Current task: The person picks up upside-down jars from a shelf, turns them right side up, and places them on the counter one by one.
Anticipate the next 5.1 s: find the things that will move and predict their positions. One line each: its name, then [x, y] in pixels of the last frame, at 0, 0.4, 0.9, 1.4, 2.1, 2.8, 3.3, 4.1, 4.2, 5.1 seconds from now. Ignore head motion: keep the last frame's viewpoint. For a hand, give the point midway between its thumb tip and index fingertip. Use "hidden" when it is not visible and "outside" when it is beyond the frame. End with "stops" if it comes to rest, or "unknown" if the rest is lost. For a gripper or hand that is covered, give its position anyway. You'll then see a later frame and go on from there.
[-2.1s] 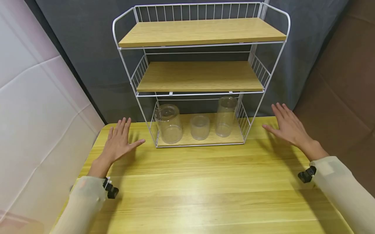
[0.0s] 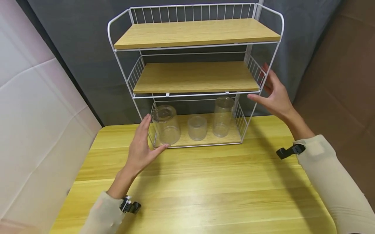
wide clear plastic jar: [167, 124] [167, 124] [167, 124] [167, 124] [168, 123] [169, 125] [173, 128] [187, 131] [190, 132] [207, 129]
left hand: [153, 130] [154, 126] [157, 121] [156, 115] [156, 115] [157, 116] [159, 119] [162, 124] [164, 123] [171, 125]
right hand: [247, 81] [245, 81] [244, 81] [244, 81] [244, 81] [245, 81] [249, 91] [248, 119] [242, 126] [218, 134]

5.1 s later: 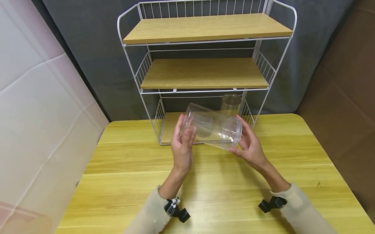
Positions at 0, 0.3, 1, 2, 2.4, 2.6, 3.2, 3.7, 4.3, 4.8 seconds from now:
wide clear plastic jar: [212, 127] [214, 128] [225, 130] [249, 133] [257, 138] [263, 138] [273, 139] stops
left hand: [177, 121] [179, 123] [169, 120] [134, 91] [136, 87] [139, 85] [142, 83] stops
right hand: [224, 132] [227, 132] [242, 129] [251, 131] [256, 131] [259, 131] [264, 132] [264, 131] [265, 131] [264, 123]

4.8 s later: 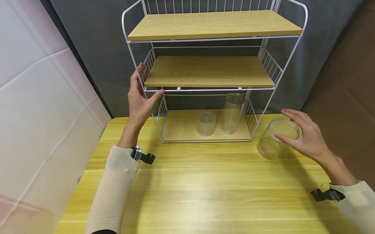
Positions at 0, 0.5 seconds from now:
right hand: [268, 124] [248, 120]

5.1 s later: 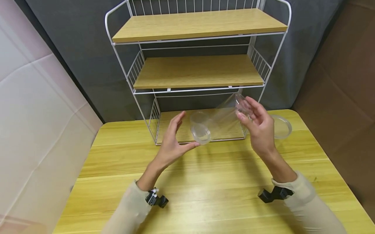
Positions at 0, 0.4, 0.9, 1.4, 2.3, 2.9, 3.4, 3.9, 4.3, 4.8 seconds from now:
tall narrow clear plastic jar: [220, 120] [217, 117] [214, 117] [208, 119] [173, 134] [163, 141] [151, 144] [143, 146] stops
left hand: [184, 128] [189, 128] [184, 127] [176, 123] [160, 127] [154, 133] [143, 136] [136, 136] [134, 137] [133, 134]
right hand: [234, 107] [237, 105] [232, 108] [227, 114] [256, 96] [253, 81] [250, 78] [248, 76] stops

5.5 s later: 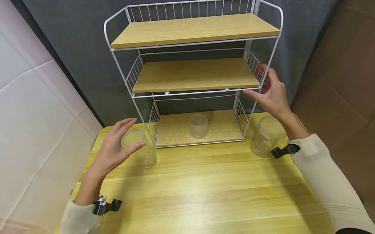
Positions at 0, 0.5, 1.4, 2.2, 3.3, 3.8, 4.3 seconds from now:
left hand: [134, 133] [153, 130] [181, 124] [187, 120] [189, 121] [187, 121] [185, 119]

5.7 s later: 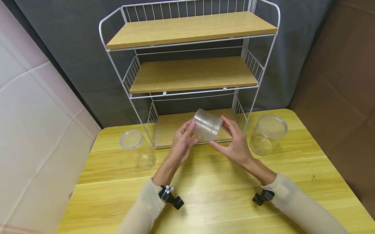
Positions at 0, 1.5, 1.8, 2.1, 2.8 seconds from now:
short clear plastic jar: [207, 125] [209, 146] [207, 149] stops
left hand: [188, 121] [194, 148] [192, 151] [192, 152] [183, 144]
right hand: [208, 130] [200, 145] [199, 148] [197, 148] [204, 147]

